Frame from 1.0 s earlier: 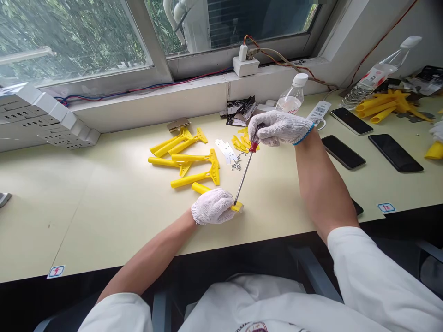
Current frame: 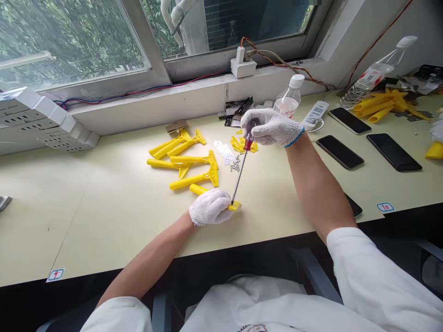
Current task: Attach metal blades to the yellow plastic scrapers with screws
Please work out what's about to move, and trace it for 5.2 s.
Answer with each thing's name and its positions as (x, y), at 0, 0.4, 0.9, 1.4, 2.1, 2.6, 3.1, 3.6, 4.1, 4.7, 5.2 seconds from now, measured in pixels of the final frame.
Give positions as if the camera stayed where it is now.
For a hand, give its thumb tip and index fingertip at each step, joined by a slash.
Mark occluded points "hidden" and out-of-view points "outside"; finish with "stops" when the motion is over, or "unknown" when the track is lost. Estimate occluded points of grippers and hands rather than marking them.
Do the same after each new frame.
screwdriver with red and clear handle: (246, 154) (246, 133) (266, 169) (268, 176) (268, 166) stops
yellow plastic scraper with blade: (215, 197) (212, 195) (203, 189) (211, 199) (214, 201) (215, 203) (217, 205) (217, 192) (218, 190) (215, 193) (213, 192)
left hand: (234, 211)/(231, 207) (231, 202)/(228, 196) (216, 186)/(219, 181) (215, 177)/(211, 178) (221, 184)/(221, 171) (226, 188)/(227, 180) (230, 190)/(228, 186) (228, 196)/(218, 168) (226, 201)/(231, 179) (221, 188)/(220, 170) (219, 185)/(218, 168)
right hand: (251, 134)/(246, 127) (256, 98)/(242, 112) (259, 156)/(262, 155) (250, 154)/(255, 146) (235, 165)/(237, 156) (228, 178)/(229, 175) (228, 182)/(228, 179) (229, 179)/(228, 178) (232, 175)/(231, 175) (244, 164)/(241, 165) (239, 169)/(240, 172)

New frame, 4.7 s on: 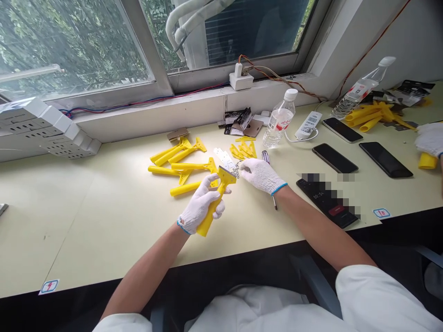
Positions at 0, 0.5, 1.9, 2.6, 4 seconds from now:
yellow plastic scraper with blade: (216, 199) (214, 198) (222, 204) stops
left hand: (222, 194)/(221, 177) (220, 192)/(219, 175) (229, 199)/(228, 184) stops
right hand: (244, 170)/(241, 171) (239, 176)/(240, 178) (234, 181)/(234, 180) (230, 182)/(233, 179) (254, 162)/(256, 159)

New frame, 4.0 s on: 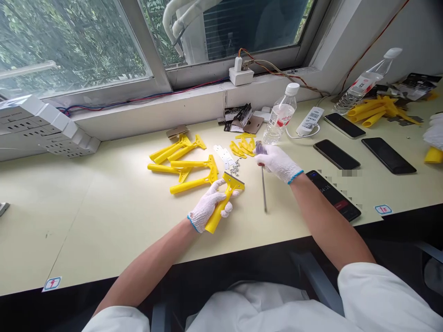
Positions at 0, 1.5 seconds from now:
screwdriver with red and clear handle: (263, 175) (258, 185)
right hand: (255, 159)/(257, 156) (264, 196)/(269, 192)

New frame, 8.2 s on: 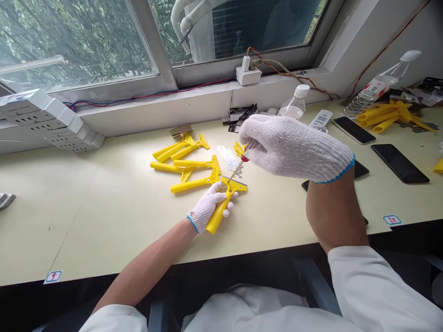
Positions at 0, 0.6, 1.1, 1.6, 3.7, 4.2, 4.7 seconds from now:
screwdriver with red and clear handle: hidden (245, 159) (221, 156) (264, 162) stops
yellow plastic scraper with blade: (224, 204) (224, 204) (225, 204) (228, 198) (145, 204) stops
yellow plastic scraper: (199, 183) (199, 183) (199, 183) (199, 183) (220, 186) (212, 198) (212, 198)
metal blade: hidden hidden hidden hidden hidden (225, 157) (238, 155)
left hand: (231, 196)/(228, 185) (231, 197)/(228, 186) (232, 199)/(230, 180) (232, 206)/(233, 183) (225, 194)/(223, 187) (220, 187)/(221, 180) (220, 187)/(222, 180)
right hand: (234, 154)/(247, 153) (248, 146)/(245, 141) (222, 164)/(229, 167) (261, 156)/(265, 163) unknown

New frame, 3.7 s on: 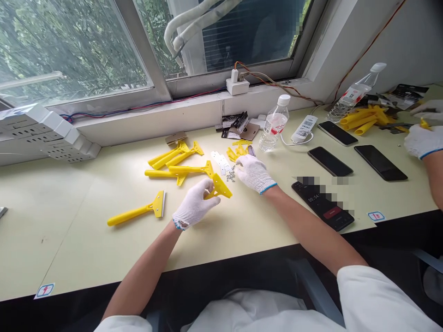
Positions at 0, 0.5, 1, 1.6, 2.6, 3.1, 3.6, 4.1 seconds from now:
yellow plastic scraper: (212, 191) (204, 203) (204, 203) (205, 203) (201, 213) (199, 217) (198, 217) (204, 215)
metal blade: hidden (218, 162) (230, 160) hidden (213, 188) (212, 193) (211, 194) (214, 191)
left hand: (218, 199)/(216, 192) (212, 191)/(214, 185) (212, 192)/(215, 185) (215, 193)/(215, 182) (215, 197)/(215, 193) (213, 191)/(209, 196) (208, 197)/(208, 197) (211, 201)/(214, 196)

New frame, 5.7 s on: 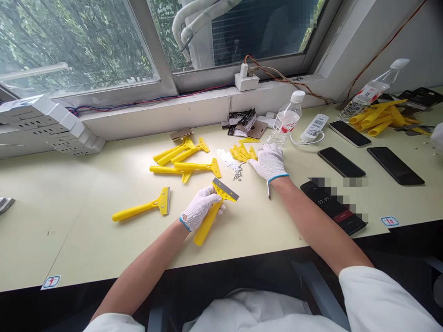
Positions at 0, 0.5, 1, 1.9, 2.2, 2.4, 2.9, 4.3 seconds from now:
metal blade: (226, 189) (226, 190) (226, 189) (228, 193) (230, 193) (232, 195) (232, 196) (229, 194)
small yellow plastic clamp plate: (253, 153) (250, 152) (251, 148) (237, 192) (230, 196) (228, 196) stops
left hand: (224, 198)/(226, 194) (223, 199)/(226, 194) (223, 198)/(224, 194) (227, 202)/(230, 198) (229, 204)/(232, 202) (230, 202)/(231, 202) (230, 203)/(230, 203) (228, 199)/(227, 205)
right hand: (250, 156)/(259, 156) (250, 155)/(254, 157) (246, 154)/(250, 148) (227, 179)/(236, 184) (223, 182)/(232, 189) (221, 183)/(226, 189) (222, 183)/(225, 190) (224, 191)/(228, 193)

